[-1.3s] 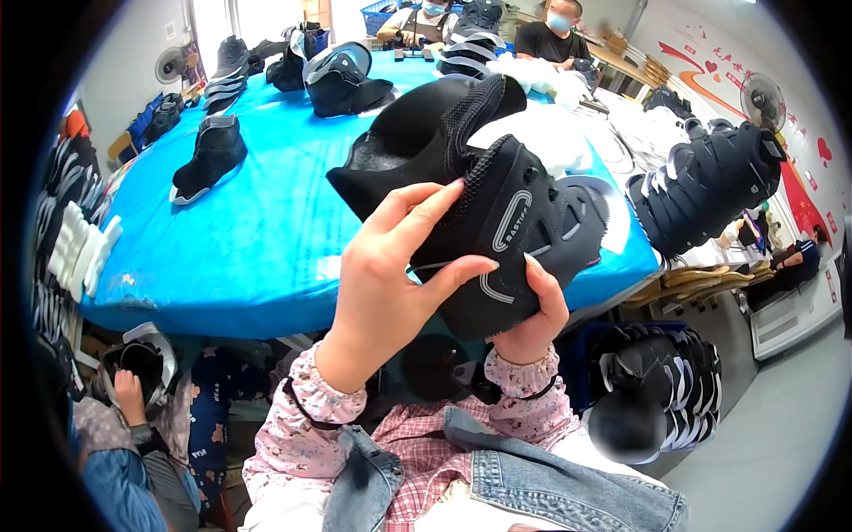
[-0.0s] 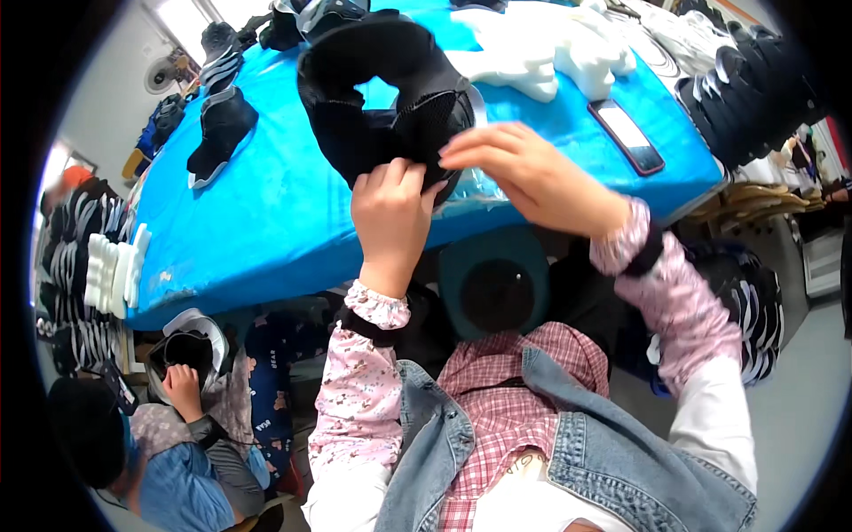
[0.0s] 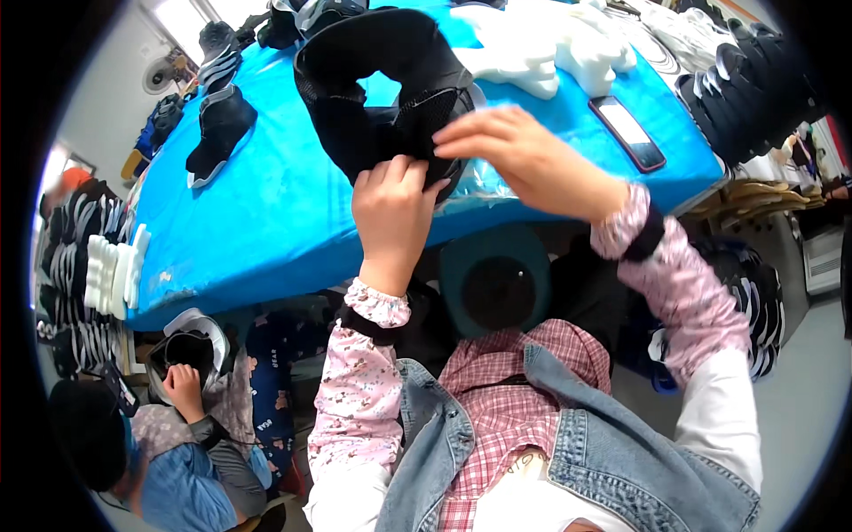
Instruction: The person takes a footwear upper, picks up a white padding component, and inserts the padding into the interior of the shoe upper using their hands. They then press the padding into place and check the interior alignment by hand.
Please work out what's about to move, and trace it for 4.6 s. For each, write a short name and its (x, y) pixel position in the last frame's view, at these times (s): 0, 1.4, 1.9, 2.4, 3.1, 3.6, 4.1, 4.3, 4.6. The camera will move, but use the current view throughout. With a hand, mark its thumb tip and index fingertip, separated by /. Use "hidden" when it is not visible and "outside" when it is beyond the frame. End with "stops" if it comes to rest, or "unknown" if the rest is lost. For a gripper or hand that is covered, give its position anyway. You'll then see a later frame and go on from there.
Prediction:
black shoe upper: (386, 106) (428, 109) (425, 104) (409, 99) (406, 100) (383, 123) (378, 133) (414, 132) (402, 134)
left hand: (441, 184)/(423, 169) (456, 202)/(447, 183) (460, 189)/(445, 175) (458, 192)/(444, 174) (451, 194)/(439, 166) (402, 205)/(409, 163) (364, 196)/(338, 153) (396, 203)/(383, 158) (388, 189)/(378, 151)
right hand: (494, 163)/(457, 150) (455, 57)/(458, 67) (418, 141)/(405, 121) (438, 29)/(430, 34) (462, 105)/(467, 107) (445, 184)/(422, 155) (466, 182)/(452, 165) (487, 161)/(459, 154) (424, 118)/(390, 96)

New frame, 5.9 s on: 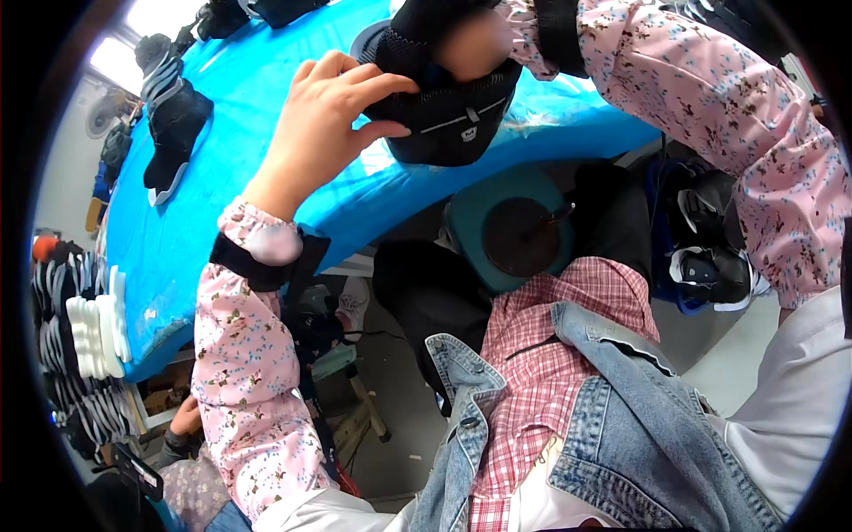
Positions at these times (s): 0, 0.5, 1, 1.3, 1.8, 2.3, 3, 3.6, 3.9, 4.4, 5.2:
black shoe upper: (439, 82) (449, 90) (443, 91) (446, 94) (450, 94) (431, 87) (423, 87) (366, 35) (430, 97) (456, 251) (446, 279)
left hand: (401, 128)/(406, 86) (401, 143)/(413, 101) (394, 118)/(398, 79) (395, 118)/(384, 73) (419, 153)/(427, 109) (406, 144)/(405, 111) (439, 138)/(432, 113) (387, 43)/(367, 46) (246, 218)/(275, 142) (303, 316)/(336, 241) (338, 316)/(343, 267)
right hand: (425, 81)/(425, 79) (427, 91)/(428, 93) (415, 100)/(415, 103) (410, 98)/(404, 104) (430, 101)/(423, 90) (479, 128)/(456, 90) (470, 122)/(477, 96) (589, 87)/(593, 27) (579, 257)/(569, 203) (519, 292)/(486, 269) (533, 349)/(502, 340)

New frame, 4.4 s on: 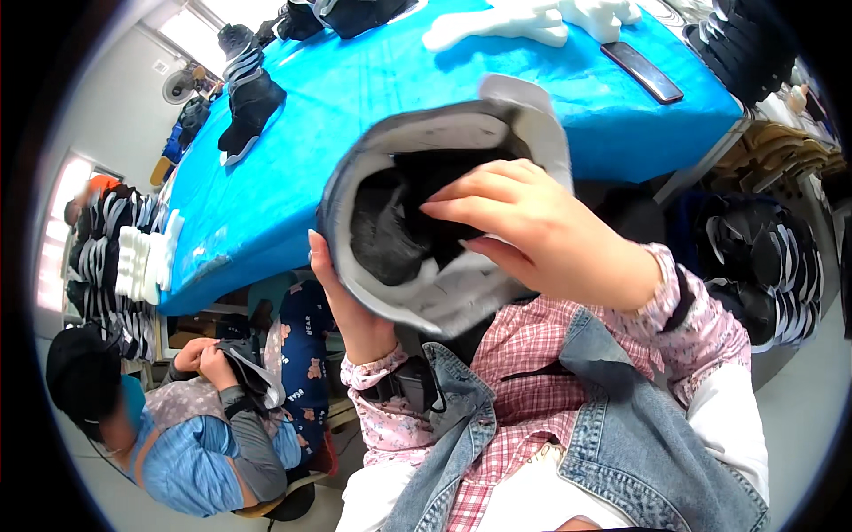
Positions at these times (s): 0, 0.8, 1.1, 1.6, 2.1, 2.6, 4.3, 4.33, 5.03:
black shoe upper: (433, 213) (426, 240) (466, 241) (442, 211) (435, 204) (424, 204) (411, 208) (412, 207) (430, 214)
left hand: (308, 246)/(351, 201) (332, 248)/(351, 221) (426, 282)/(423, 248) (299, 238)/(346, 200) (309, 230)/(335, 202) (312, 232)/(340, 195) (279, 245)/(308, 200) (282, 247)/(313, 201) (317, 181)/(352, 172)
right hand: (478, 253)/(441, 218) (503, 328)/(470, 307) (499, 277)/(478, 242) (529, 254)/(532, 208) (535, 231)/(500, 196) (518, 241)/(509, 180) (463, 210)/(440, 149) (460, 216)/(439, 153) (520, 185)/(526, 173)

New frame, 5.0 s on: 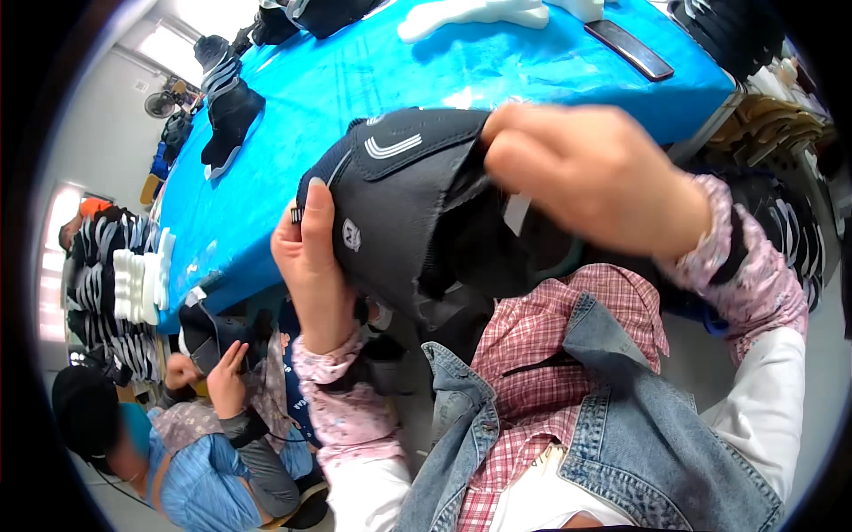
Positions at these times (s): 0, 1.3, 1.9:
black shoe upper: (419, 213) (426, 179) (510, 328)
left hand: (297, 188)/(334, 174) (270, 116)/(298, 124) (429, 227)/(448, 236)
right hand: (514, 176)/(519, 163) (516, 105)/(499, 84) (495, 251)/(571, 213)

